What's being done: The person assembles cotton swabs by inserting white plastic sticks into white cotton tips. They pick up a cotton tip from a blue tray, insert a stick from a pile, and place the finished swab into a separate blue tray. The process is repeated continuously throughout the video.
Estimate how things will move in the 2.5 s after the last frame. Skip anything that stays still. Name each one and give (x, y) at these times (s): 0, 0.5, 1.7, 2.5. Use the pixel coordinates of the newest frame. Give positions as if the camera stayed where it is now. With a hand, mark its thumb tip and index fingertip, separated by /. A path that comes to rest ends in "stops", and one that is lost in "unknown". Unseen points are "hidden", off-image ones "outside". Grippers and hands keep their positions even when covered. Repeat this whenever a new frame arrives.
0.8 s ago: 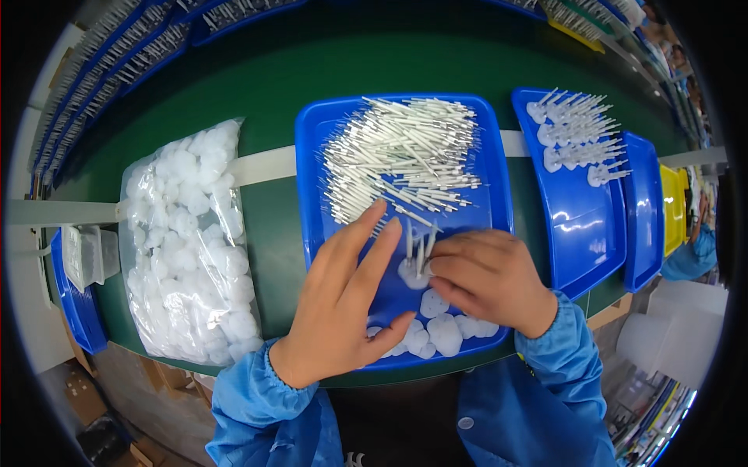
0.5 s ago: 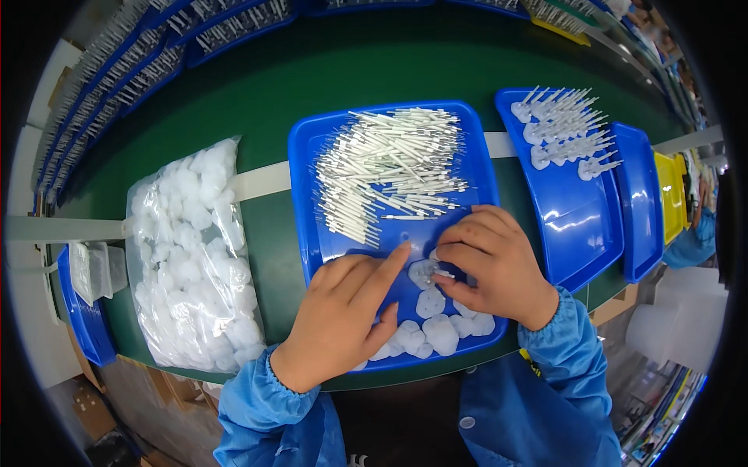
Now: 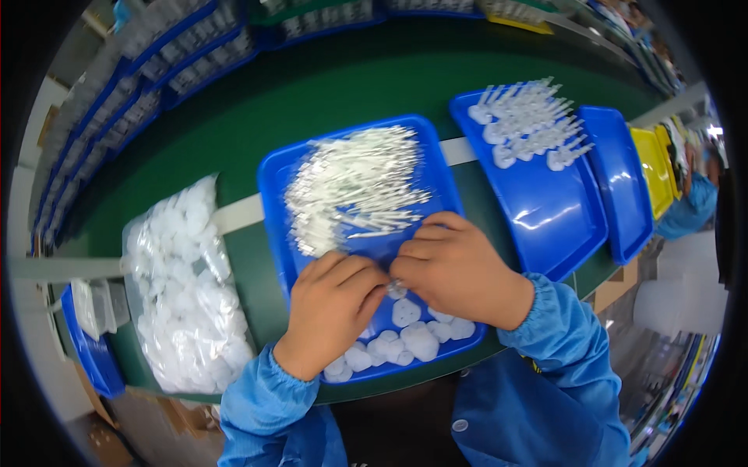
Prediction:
white plastic base with inserted sticks: (397, 288) (544, 179) (532, 165) (532, 165)
left hand: (377, 292)/(381, 279) (351, 303)/(359, 291) (330, 270)/(325, 235) (325, 265)/(312, 228)
right hand: (410, 286)/(404, 277) (544, 194)/(556, 193) (405, 237)/(404, 224) (367, 266)/(359, 249)

